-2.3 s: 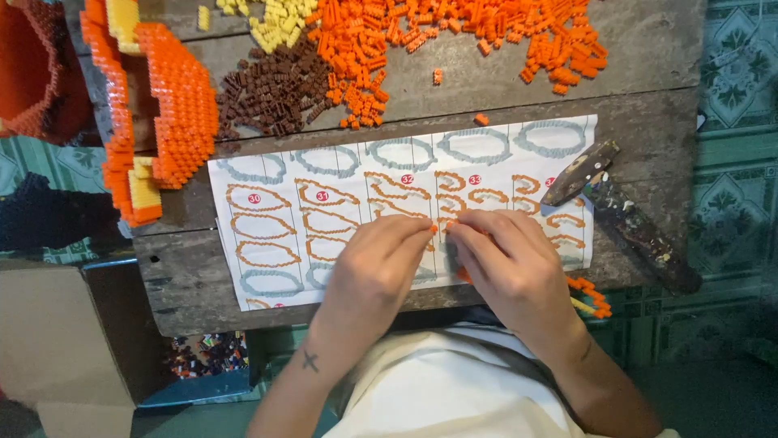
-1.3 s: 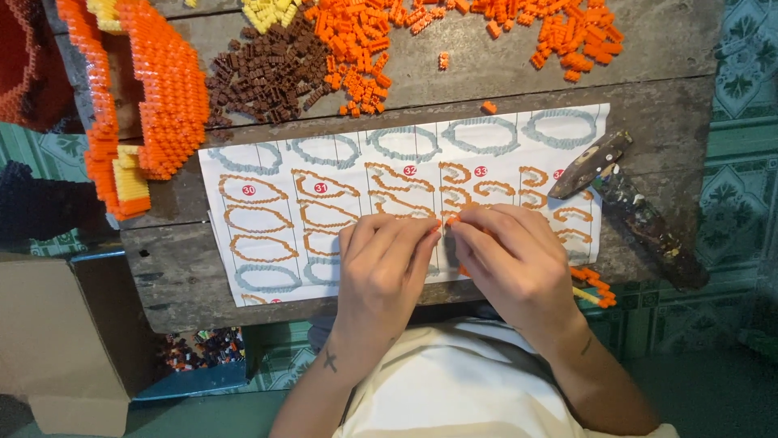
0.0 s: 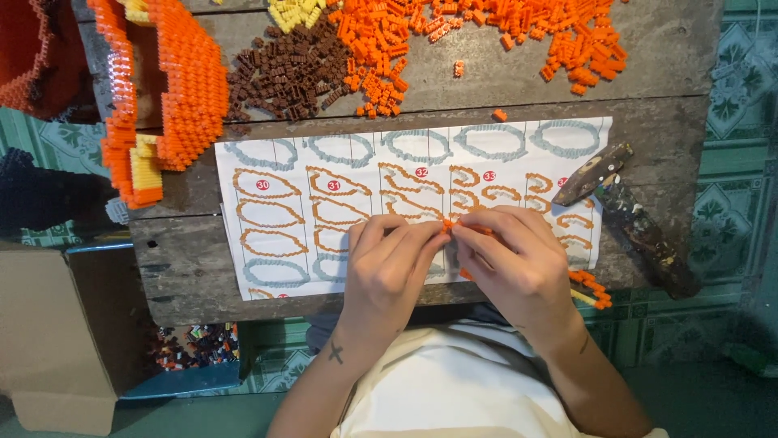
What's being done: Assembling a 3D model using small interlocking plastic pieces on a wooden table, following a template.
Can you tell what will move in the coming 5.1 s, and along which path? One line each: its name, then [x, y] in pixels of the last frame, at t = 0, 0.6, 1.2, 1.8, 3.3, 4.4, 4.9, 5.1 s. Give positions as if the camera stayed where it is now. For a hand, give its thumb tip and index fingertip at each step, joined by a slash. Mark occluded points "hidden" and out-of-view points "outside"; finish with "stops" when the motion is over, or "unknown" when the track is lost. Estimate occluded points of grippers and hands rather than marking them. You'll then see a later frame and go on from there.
flat orange and yellow brick assembly: [532, 259] [479, 275] [524, 259] [529, 254] [526, 259] [542, 256] stops
small orange brick: hidden hidden hidden [484, 241] [440, 238] hidden hidden hidden
small orange brick: hidden hidden hidden hidden hidden [387, 87] [426, 197] [440, 238]
left hand: [446, 235]/[442, 229] [442, 235]/[454, 216] [440, 233]/[436, 228] [428, 245]/[442, 229] [430, 240]/[438, 228] [365, 122]/[380, 125] [430, 241]/[435, 230] [428, 243]/[438, 235]
right hand: [458, 232]/[456, 229] [466, 236]/[459, 225] [528, 32]/[531, 33] [490, 255]/[483, 254] [453, 250]/[449, 248] [464, 236]/[456, 236] [450, 252]/[451, 242] [449, 249]/[448, 239]

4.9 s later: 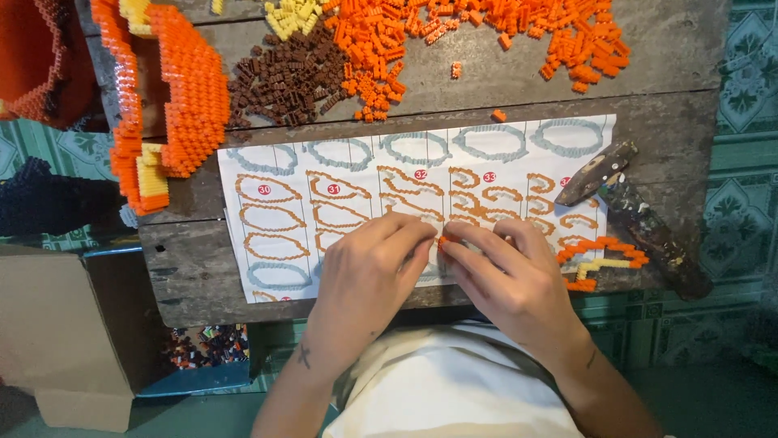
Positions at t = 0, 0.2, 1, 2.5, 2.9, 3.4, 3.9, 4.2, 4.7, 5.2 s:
flat orange and yellow brick assembly: [545, 259] [541, 260] [532, 259] [534, 273] [535, 272] [531, 269] [528, 273] [525, 274] [524, 274] [505, 239]
small orange brick: [423, 200] [438, 241] [438, 239] [437, 237] [438, 241] hidden hidden hidden hidden hidden
left hand: [428, 244]/[432, 232] [427, 246]/[436, 238] [428, 243]/[434, 233] [431, 242]/[432, 239] [428, 243]/[431, 238] [440, 248]/[428, 240] [431, 253]/[423, 249] [433, 252]/[423, 247] [429, 245]/[421, 237] [372, 206]/[371, 177]
right hand: [448, 255]/[448, 244] [447, 252]/[446, 242] [442, 243]/[447, 245] [444, 252]/[445, 249] [450, 271]/[442, 246] [507, 270]/[506, 250] [498, 303]/[506, 264] [505, 299]/[504, 265] [508, 300]/[503, 269] [501, 269]/[486, 234]

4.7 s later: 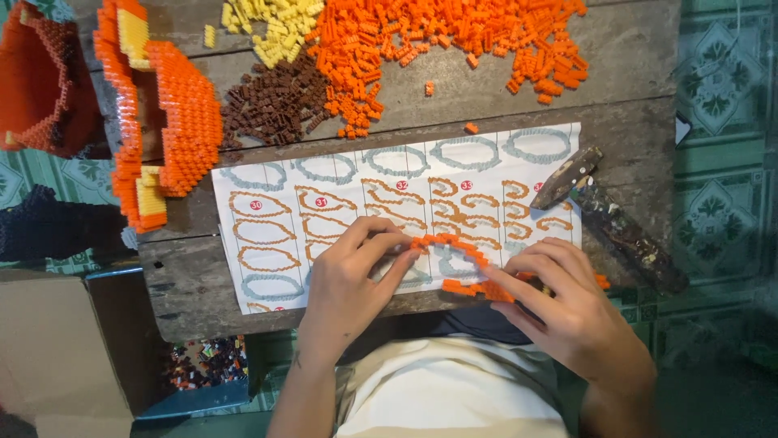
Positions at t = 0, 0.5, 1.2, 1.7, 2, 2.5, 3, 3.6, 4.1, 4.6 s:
flat orange and yellow brick assembly: [503, 275] [486, 243] [491, 241] [496, 247] [495, 248] [498, 247] [497, 247] [499, 248] [501, 252] [496, 246]
small yellow brick: hidden hidden hidden hidden hidden hidden [388, 105] hidden hidden [417, 249]
left hand: [415, 252]/[407, 244] [358, 217]/[356, 190] [236, 26]/[226, 36] [208, 8]/[204, 13] [197, 6]/[189, 4] [205, 25]/[198, 29] [380, 106]/[379, 123] [424, 201]/[426, 178] [445, 306]/[451, 303] [402, 249]/[402, 242]
right hand: [493, 302]/[485, 271] [486, 273]/[469, 240] [481, 264]/[470, 240] [490, 272]/[481, 253] [492, 275]/[481, 254] [490, 276]/[481, 256] [491, 273]/[483, 256] [495, 274]/[489, 255] [453, 318]/[453, 303] [430, 264]/[431, 259]

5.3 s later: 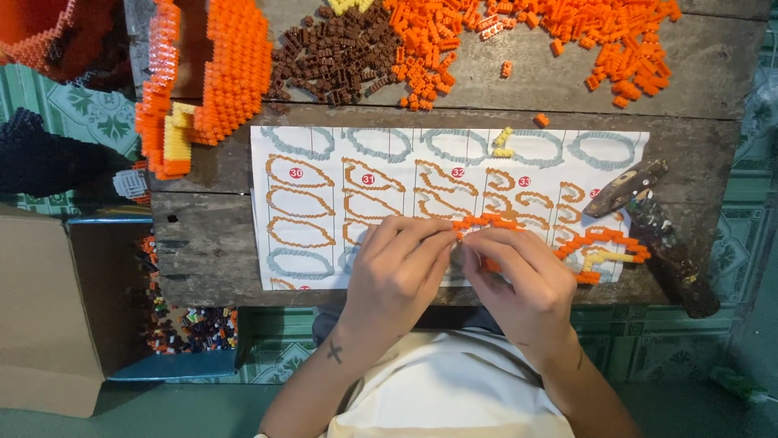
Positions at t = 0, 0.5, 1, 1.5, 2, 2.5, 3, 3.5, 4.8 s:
small yellow brick: [502, 152] [502, 152] [502, 152] [502, 152] [502, 152] [502, 152] [490, 200] [478, 244] [471, 237]
right hand: [463, 249]/[463, 238] [470, 249]/[467, 242] [469, 248]/[467, 240] [466, 249]/[467, 243] [472, 248]/[467, 244] [488, 256]/[469, 235] [514, 174]/[514, 180] [487, 252]/[484, 251] [478, 253]/[477, 245]

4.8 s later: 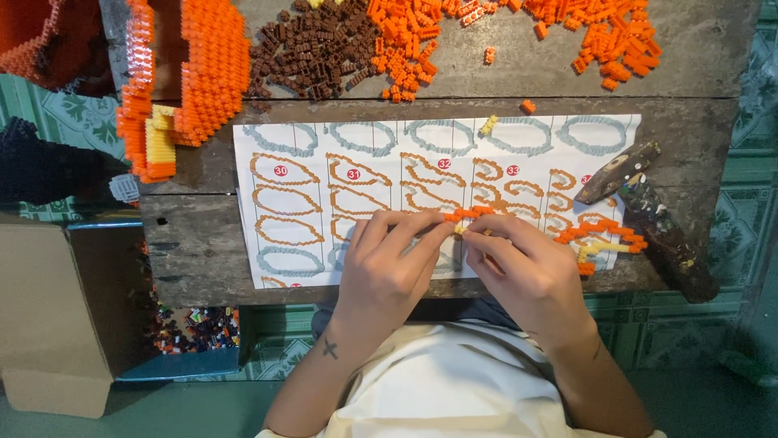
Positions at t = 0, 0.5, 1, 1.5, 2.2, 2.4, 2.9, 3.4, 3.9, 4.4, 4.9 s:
left hand: [439, 232]/[451, 228] [441, 231]/[451, 229] [368, 180]/[379, 189] outside outside outside outside outside outside outside outside

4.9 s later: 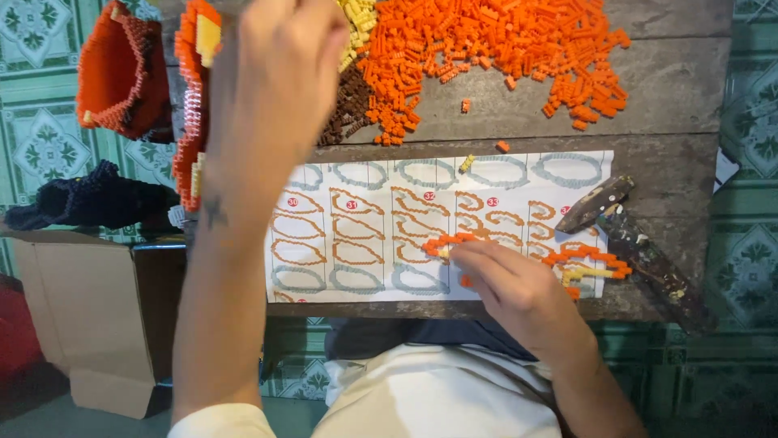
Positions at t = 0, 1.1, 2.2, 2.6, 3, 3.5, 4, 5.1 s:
small yellow brick: hidden hidden [477, 268] [464, 260] [458, 258] stops
left hand: [342, 34]/[334, 24] [443, 215]/[442, 209] [421, 245]/[429, 231] [446, 255]/[442, 253] [441, 257]/[443, 252] [440, 258]/[442, 253] [442, 257]/[444, 249] [452, 282]/[448, 273]
right hand: [468, 270]/[457, 257] [513, 245]/[512, 241] [494, 278]/[490, 275] [475, 274]/[473, 267] [466, 269]/[467, 268] [473, 267]/[467, 269] [478, 280]/[466, 263] [482, 295]/[483, 292]

